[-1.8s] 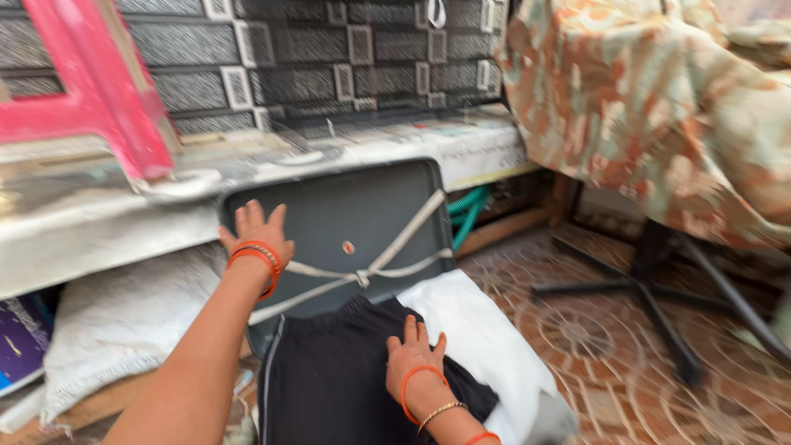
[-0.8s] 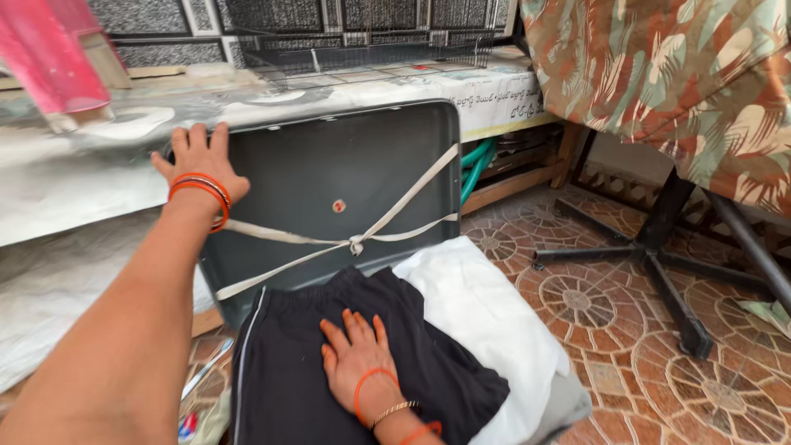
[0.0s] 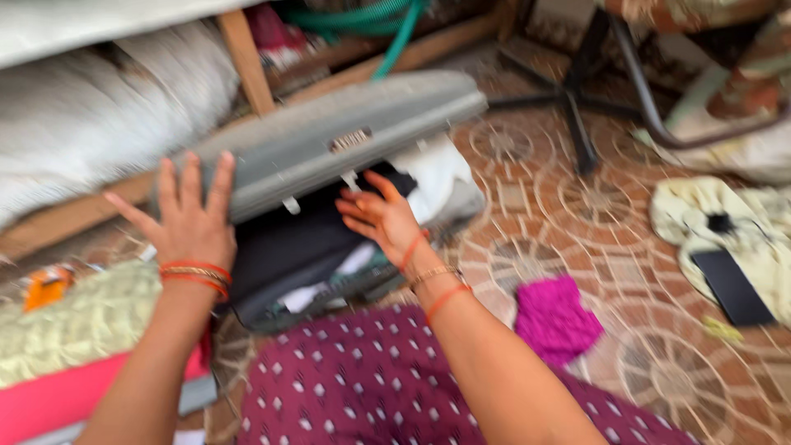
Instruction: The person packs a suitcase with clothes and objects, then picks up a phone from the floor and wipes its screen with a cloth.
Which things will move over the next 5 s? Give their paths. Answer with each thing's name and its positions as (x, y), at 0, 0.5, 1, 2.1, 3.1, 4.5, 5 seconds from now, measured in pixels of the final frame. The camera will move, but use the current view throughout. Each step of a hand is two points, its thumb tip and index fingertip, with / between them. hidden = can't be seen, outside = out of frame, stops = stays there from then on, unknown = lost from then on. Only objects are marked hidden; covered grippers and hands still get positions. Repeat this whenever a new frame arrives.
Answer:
grey hard-shell suitcase lid: (321, 142) (333, 186) (337, 190) (325, 160) (255, 35) (226, 36) (226, 36)
black shorts with white side stripe: (297, 245) (297, 245) (297, 245) (297, 245) (297, 245) (312, 227) (308, 230)
left hand: (214, 221)/(229, 159) (256, 290)/(272, 252) (262, 285)/(277, 256) (216, 238)/(238, 185) (117, 28)/outside (292, 189)/(278, 154) (332, 172)/(332, 150)
right hand: (363, 199)/(366, 174) (384, 222)/(376, 230) (385, 225)/(379, 235) (369, 174)/(370, 176) (300, 157)/(306, 140) (308, 148)/(316, 147) (357, 142)/(366, 147)

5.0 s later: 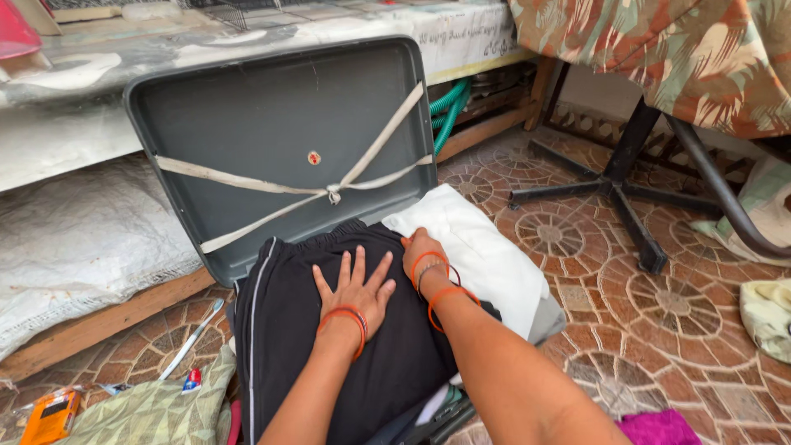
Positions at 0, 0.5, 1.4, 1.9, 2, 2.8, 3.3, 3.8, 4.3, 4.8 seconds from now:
black shorts with white side stripe: (346, 328) (334, 315) (348, 309) (367, 314) (365, 314) (349, 336) (352, 327) (345, 327) stops
left hand: (391, 282)/(388, 254) (385, 279)/(380, 252) (397, 281)/(387, 251) (282, 261)/(252, 255) (280, 254)/(252, 249) (334, 239)/(331, 236) (340, 226)/(325, 228) (334, 244)/(326, 220) (299, 274)/(298, 266) (307, 274)/(297, 263)
right hand: (407, 237)/(416, 241) (433, 295)/(447, 285) (458, 301)/(469, 291) (371, 305)/(382, 266) (374, 304)/(384, 267) (355, 324)/(352, 296) (374, 327)/(370, 297) (367, 322)/(361, 294) (363, 318)/(357, 292) (343, 279)/(344, 250)

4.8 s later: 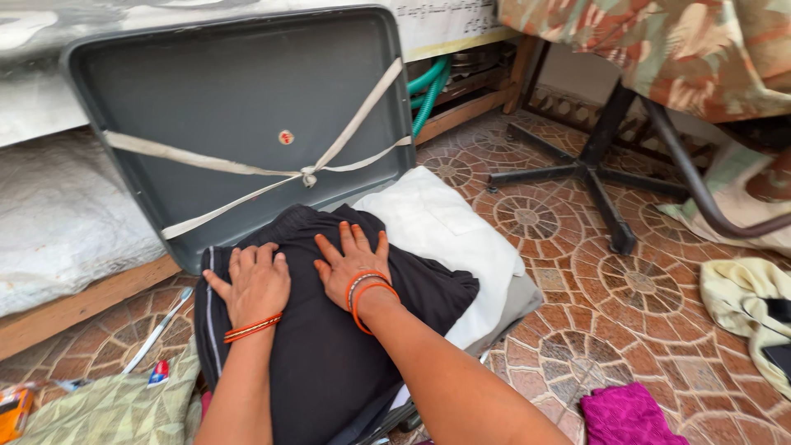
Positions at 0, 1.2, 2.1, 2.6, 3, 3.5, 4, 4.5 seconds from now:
black phone charger with cable: (766, 309) (766, 309) (766, 309) (766, 309) (766, 309) (766, 309) (766, 309) (661, 341)
cream cloth: (749, 307) (749, 307) (749, 307) (749, 307) (749, 307) outside outside (745, 366)
left hand: (280, 257)/(270, 246) (453, 258)/(451, 238) (430, 273)/(427, 244) (465, 258)/(473, 234) (745, 323)/(781, 305) (730, 329)/(763, 304) (703, 380)/(719, 345) (689, 394)/(716, 351)
right hand: (318, 262)/(318, 233) (498, 273)/(503, 269) (633, 315)/(630, 309) (736, 331)/(736, 325) (773, 328)/(770, 309) (728, 324)/(754, 311) (681, 378)/(696, 360) (707, 365)/(698, 357)

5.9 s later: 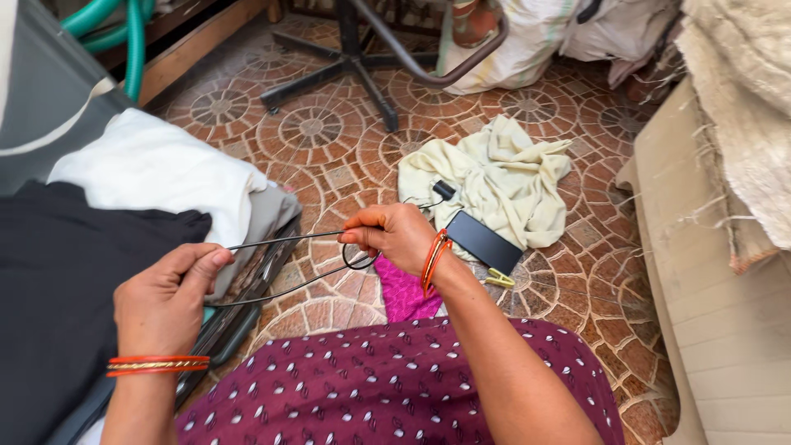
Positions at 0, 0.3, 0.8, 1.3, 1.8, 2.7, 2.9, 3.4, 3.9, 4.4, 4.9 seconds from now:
black phone charger with cable: (442, 190) (440, 189) (441, 188) (440, 188) (447, 190) (443, 192) (394, 224) (289, 399) (308, 395) (312, 400) (231, 344)
left hand: (221, 252)/(219, 248) (174, 278)/(178, 274) (273, 316)/(262, 300) (345, 287)/(346, 256) (360, 278)/(366, 262) (371, 355)/(394, 341) (337, 303)/(348, 275) (284, 248)/(294, 243) (149, 302)/(171, 314) (220, 292)/(225, 309) (238, 332)/(247, 339)
right hand: (347, 237)/(346, 231) (345, 258)/(339, 243) (322, 279)/(322, 273) (355, 264)/(350, 259) (414, 232)/(432, 224) (382, 210)/(381, 210) (402, 162)/(391, 155) (270, 224)/(257, 224) (326, 225)/(322, 225) (236, 312)/(180, 292) (319, 230)/(303, 228)

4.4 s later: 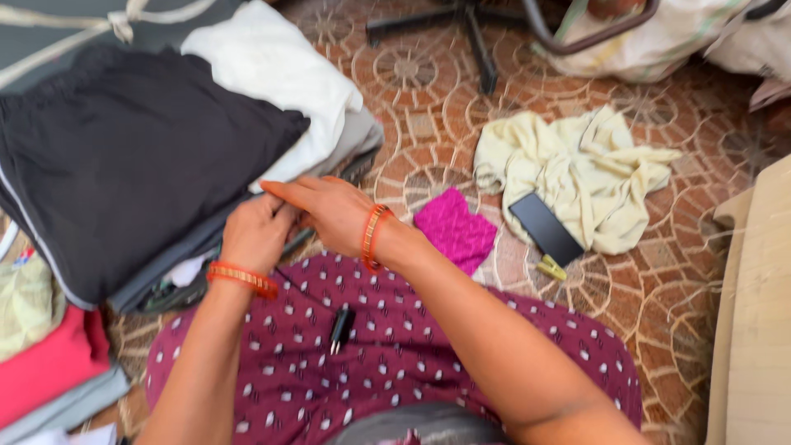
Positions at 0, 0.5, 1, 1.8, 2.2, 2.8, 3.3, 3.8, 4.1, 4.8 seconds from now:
black phone charger with cable: (341, 326) (291, 256) (332, 251) (338, 227) (335, 235) (315, 177) (364, 218) (329, 170) (343, 200) (342, 173)
left hand: (297, 199)/(296, 217) (303, 241)/(308, 250) (346, 245)/(343, 250) (351, 246)/(354, 221) (345, 249)/(335, 225) (326, 184)/(298, 167) (360, 228)/(353, 198) (335, 183)/(310, 165) (342, 210)/(327, 183) (344, 188)/(321, 164)
right hand: (309, 221)/(269, 187) (398, 168)/(384, 162) (342, 260)/(319, 218) (416, 157)/(410, 152) (408, 155)/(404, 148) (350, 245)/(349, 240) (382, 178)/(378, 176) (344, 222)/(346, 224) (374, 185)/(376, 179) (345, 220)/(344, 224)

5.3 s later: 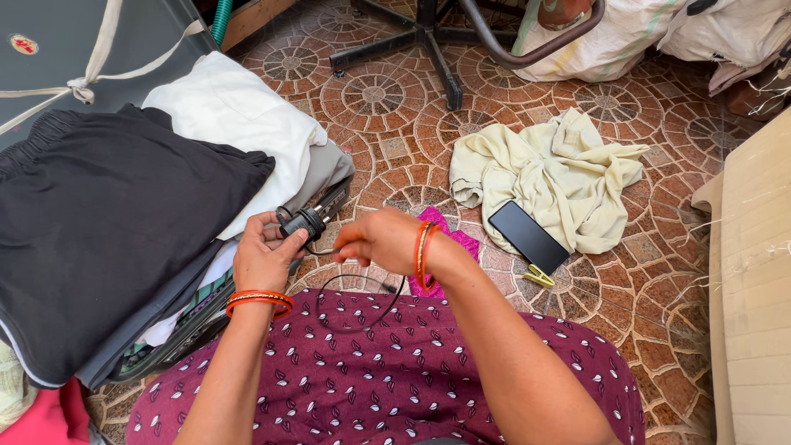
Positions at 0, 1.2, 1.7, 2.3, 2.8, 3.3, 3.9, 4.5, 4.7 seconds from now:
black phone charger with cable: (304, 225) (320, 224) (308, 239) (358, 261) (311, 225) (333, 262) (355, 263) (296, 233) (280, 240)
left hand: (304, 233)/(285, 219) (318, 238)/(301, 217) (310, 254)/(291, 226) (347, 279)/(344, 247) (314, 243)/(291, 222) (327, 273)/(315, 243) (341, 276)/(342, 244) (294, 247)/(276, 227) (281, 254)/(256, 234)
right hand: (345, 255)/(340, 254) (336, 258)/(330, 263) (346, 229)/(345, 226) (361, 212)/(358, 215) (338, 280)/(334, 283) (352, 227)/(353, 224) (361, 221)/(361, 225) (308, 271)/(311, 276) (305, 285)/(308, 278)

